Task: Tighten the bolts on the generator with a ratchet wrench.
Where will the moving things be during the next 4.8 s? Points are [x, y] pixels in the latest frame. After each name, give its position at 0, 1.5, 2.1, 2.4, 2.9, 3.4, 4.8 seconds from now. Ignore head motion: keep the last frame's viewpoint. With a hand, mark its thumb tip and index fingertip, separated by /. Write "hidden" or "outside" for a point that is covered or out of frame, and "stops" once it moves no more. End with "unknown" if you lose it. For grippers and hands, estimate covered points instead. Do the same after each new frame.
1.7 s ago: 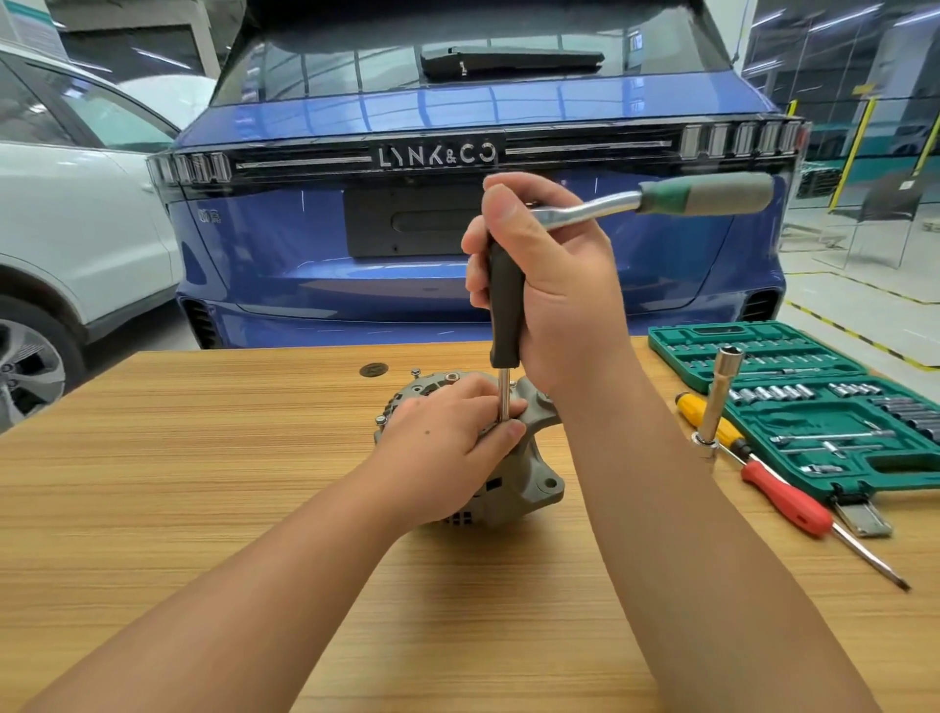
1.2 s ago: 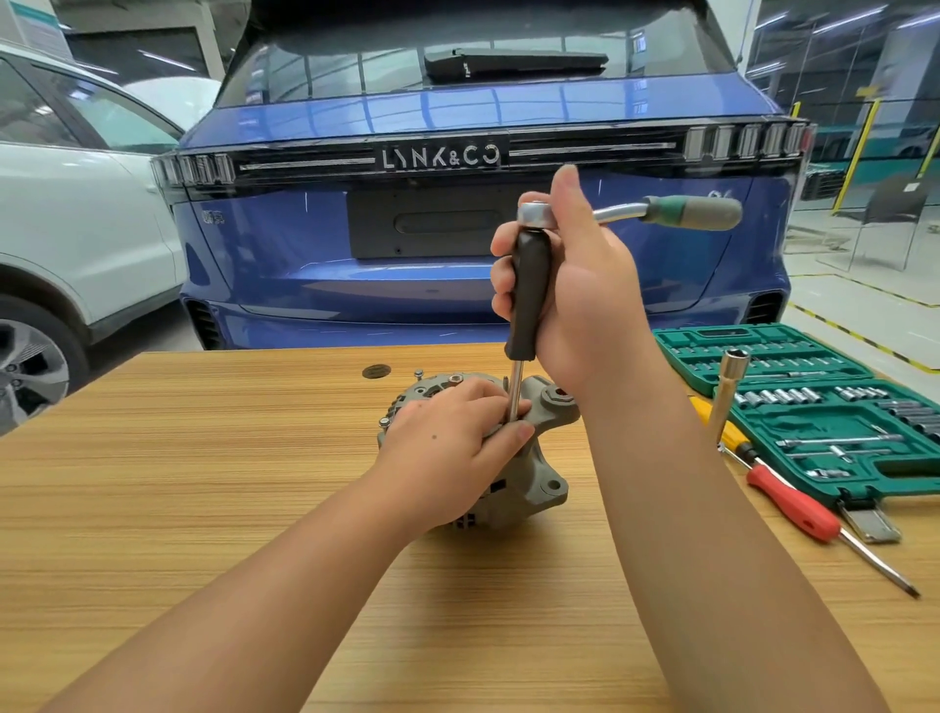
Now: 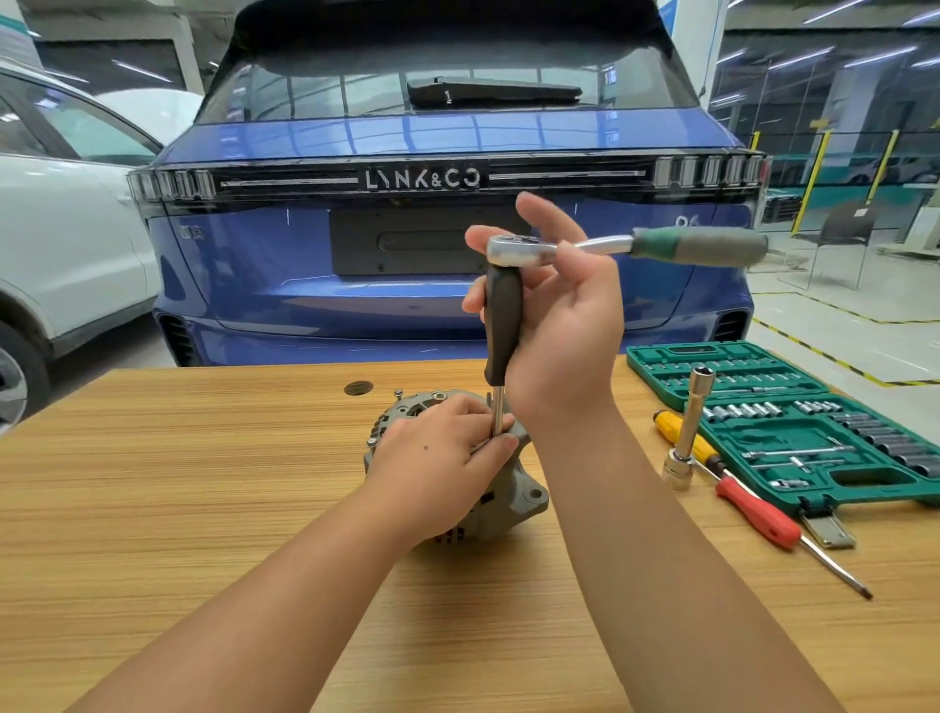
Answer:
green-gray ratchet wrench with black extension: [614, 244] [489, 279] [547, 270] [471, 254] [554, 267] [491, 235] [605, 251]
left hand: [512, 424]/[507, 461] [517, 422]/[529, 417] [518, 421]/[522, 423] stops
right hand: [546, 254]/[500, 217] [483, 231]/[468, 241] [499, 254]/[475, 212] [490, 235]/[478, 241] [466, 269]/[473, 199] [469, 255]/[475, 263] [465, 274]/[473, 208]

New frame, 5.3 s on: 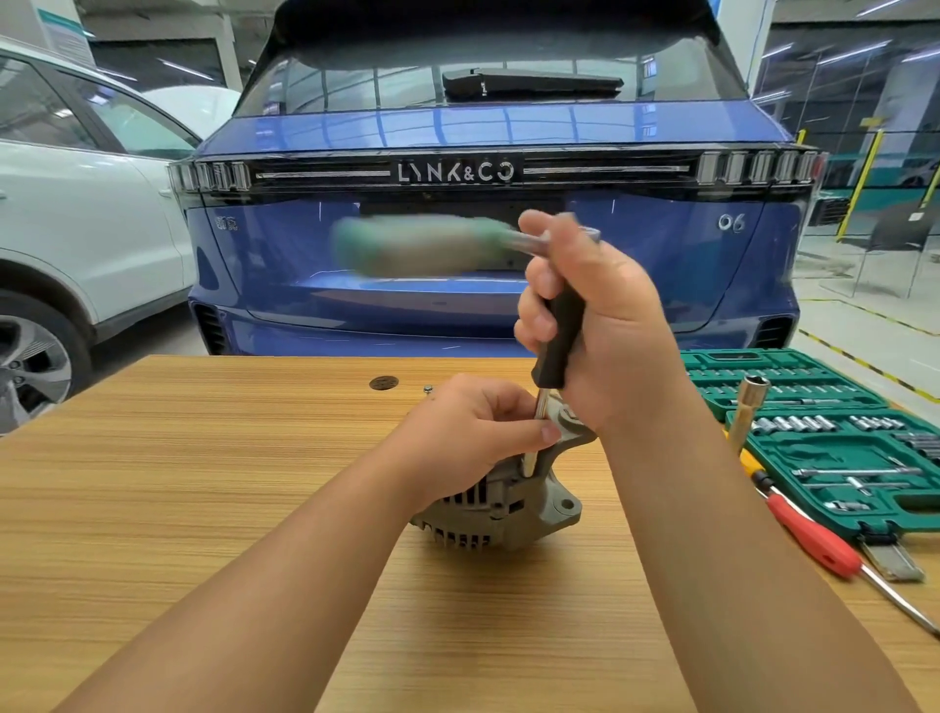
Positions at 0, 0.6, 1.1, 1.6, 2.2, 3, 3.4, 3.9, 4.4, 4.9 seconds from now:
green-gray ratchet wrench with black extension: [511, 241] [629, 261] [614, 238] [583, 268] [661, 241] [549, 225] [662, 243] [539, 225] [611, 269] [593, 233]
right hand: [528, 229]/[516, 230] [567, 257]/[522, 193] [529, 234]/[529, 243] [574, 239]/[508, 195] [507, 264]/[514, 198] [516, 274]/[496, 236] [514, 276]/[516, 193] [513, 243]/[519, 260] [517, 268]/[520, 189] [529, 238]/[529, 242]

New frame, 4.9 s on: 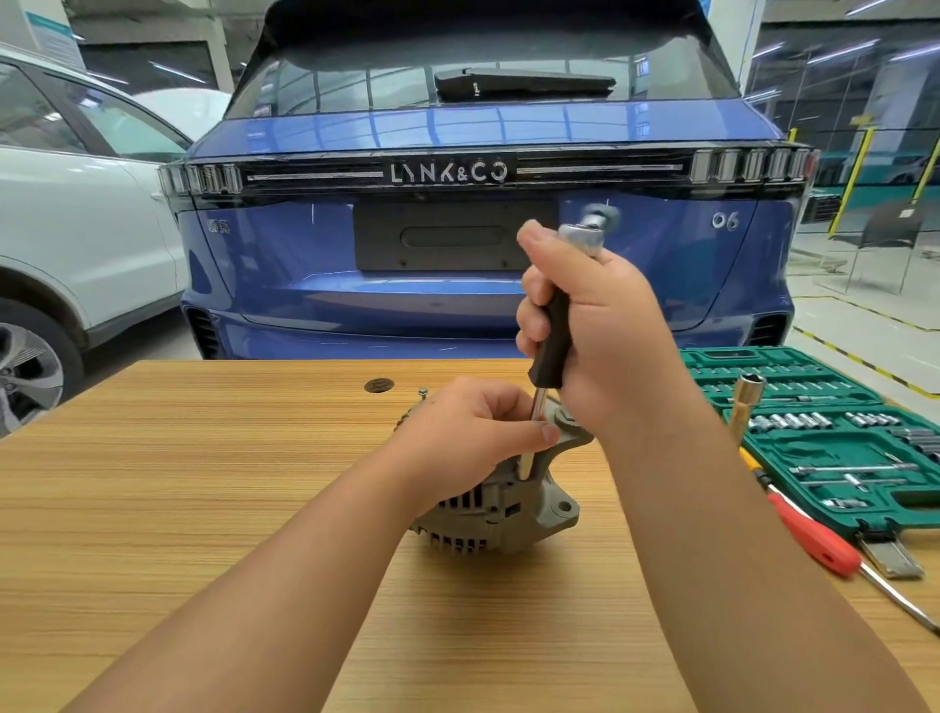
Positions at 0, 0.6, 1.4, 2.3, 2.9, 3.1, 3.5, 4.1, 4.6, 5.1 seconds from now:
green-gray ratchet wrench with black extension: [586, 232] [606, 273] [592, 266] [630, 251] [531, 222] [548, 222] [640, 235] [533, 225] [645, 237] [489, 239]
left hand: [566, 428]/[548, 439] [554, 436]/[552, 442] [558, 432]/[557, 432] [558, 434]/[553, 437] [565, 432]/[545, 443] [560, 437]/[549, 444] [557, 437]/[548, 442] [559, 437]/[542, 444] [545, 433]/[549, 438] [558, 439]/[545, 443]
right hand: [521, 238]/[522, 242] [563, 236]/[492, 202] [510, 251]/[505, 191] [501, 269]/[506, 192] [523, 241]/[513, 255] [503, 278]/[489, 223] [533, 268]/[500, 202] [532, 265]/[501, 246] [498, 274]/[508, 205] [527, 229]/[514, 245]

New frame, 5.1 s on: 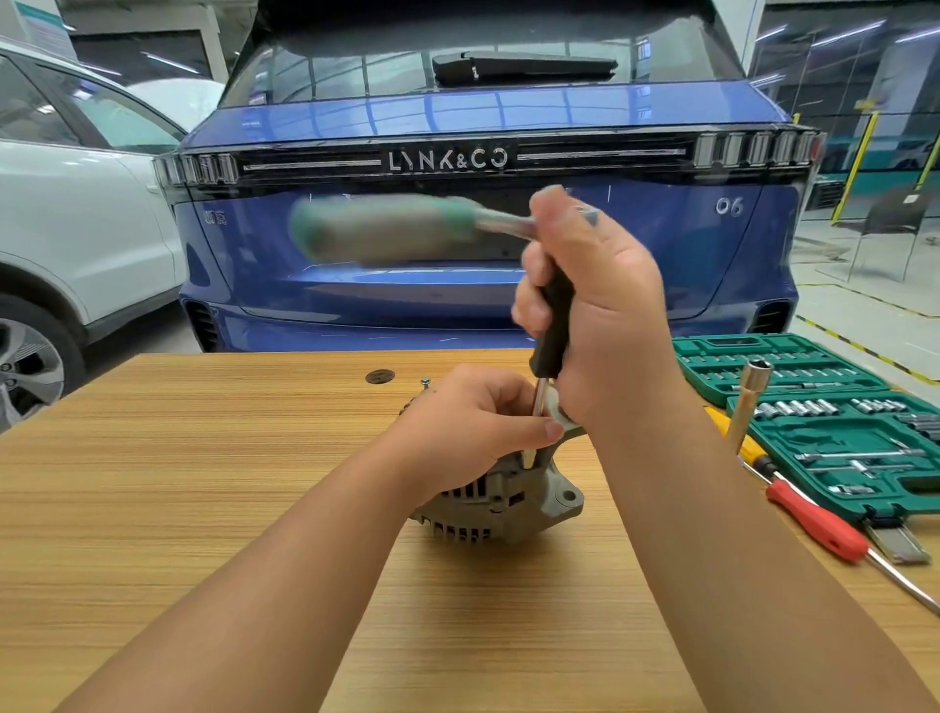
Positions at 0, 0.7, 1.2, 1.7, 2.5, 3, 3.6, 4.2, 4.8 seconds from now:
green-gray ratchet wrench with black extension: [492, 222] [583, 261] [614, 205] [661, 231] [651, 235] [534, 263] [618, 244] [597, 209] [618, 246]
right hand: [532, 211]/[518, 228] [558, 218]/[500, 176] [515, 242]/[508, 195] [599, 214]/[503, 190] [525, 257]/[515, 175] [534, 202]/[517, 209] [518, 258]/[511, 171] [526, 234]/[507, 204] [579, 201]/[507, 187]

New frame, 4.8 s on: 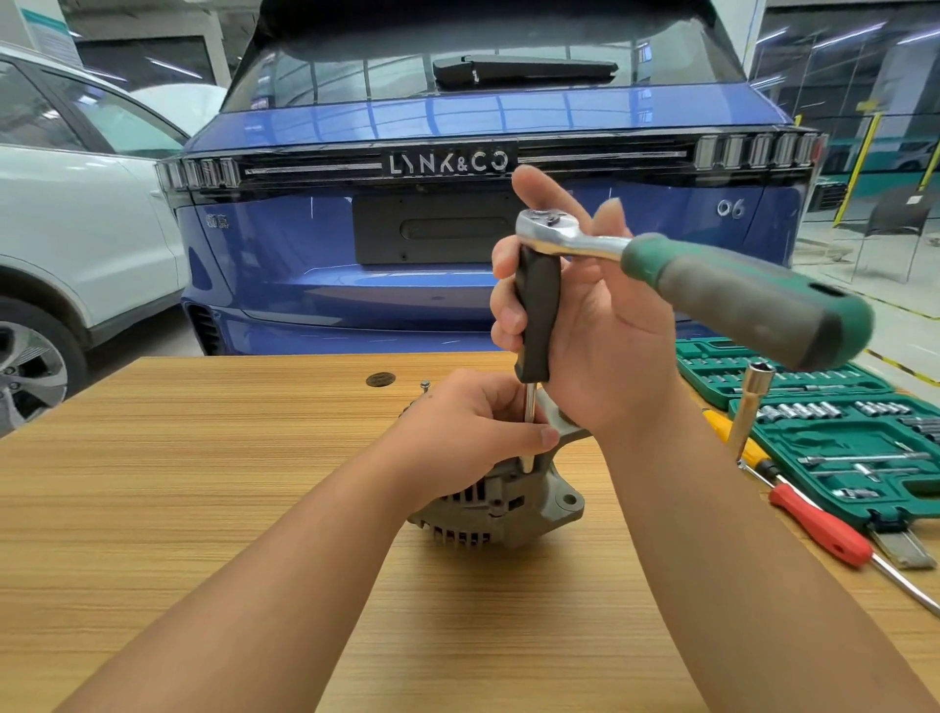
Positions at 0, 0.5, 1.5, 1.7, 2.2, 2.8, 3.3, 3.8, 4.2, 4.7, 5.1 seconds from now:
green-gray ratchet wrench with black extension: [615, 248] [655, 231] [670, 213] [582, 254] [542, 206] [640, 240] [596, 205] [620, 247] [580, 212] [644, 245] [542, 205]
right hand: [576, 203]/[504, 189] [497, 253]/[503, 172] [515, 244]/[517, 175] [498, 258]/[509, 170] [522, 225]/[527, 245] [575, 227]/[501, 190] [524, 246]/[513, 197] [548, 220]/[513, 177] [528, 235]/[514, 221] [570, 242]/[508, 185] [530, 217]/[534, 244]

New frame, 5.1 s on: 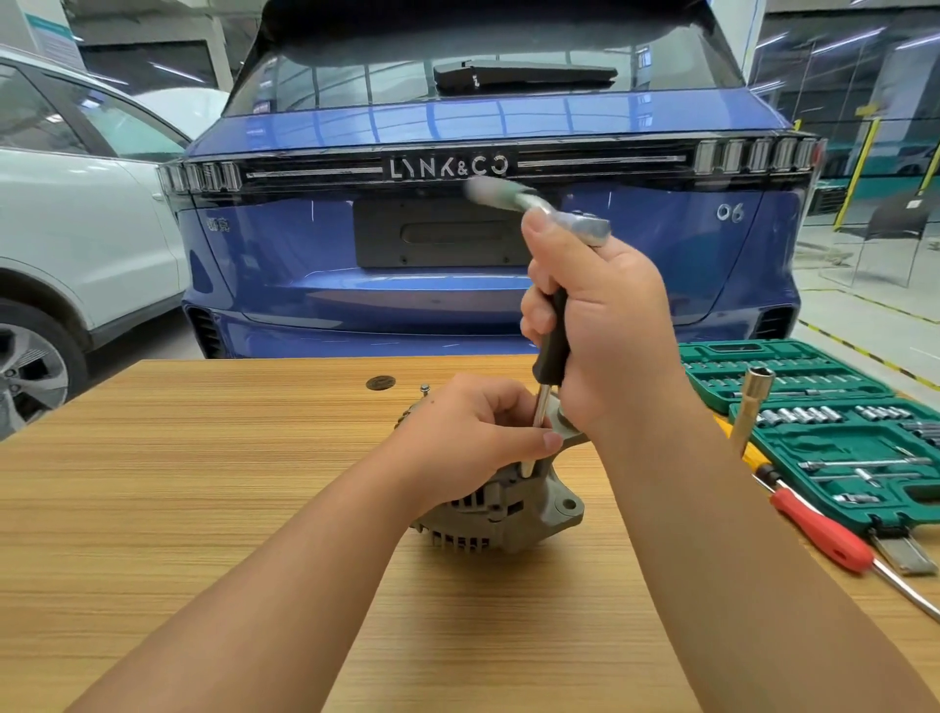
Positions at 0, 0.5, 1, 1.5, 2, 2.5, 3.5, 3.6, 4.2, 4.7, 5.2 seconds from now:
green-gray ratchet wrench with black extension: [542, 210] [667, 240] [491, 212] [668, 239] [506, 207] [613, 239] [648, 229] [609, 238] [595, 215] [655, 247] [630, 215]
right hand: [530, 223]/[534, 249] [534, 261]/[515, 183] [527, 220]/[524, 239] [521, 259]/[515, 179] [534, 219]/[529, 247] [504, 254]/[518, 176] [507, 257]/[517, 188] [511, 258]/[509, 188] [521, 247]/[502, 222] [606, 206]/[496, 193] [519, 253]/[520, 190]

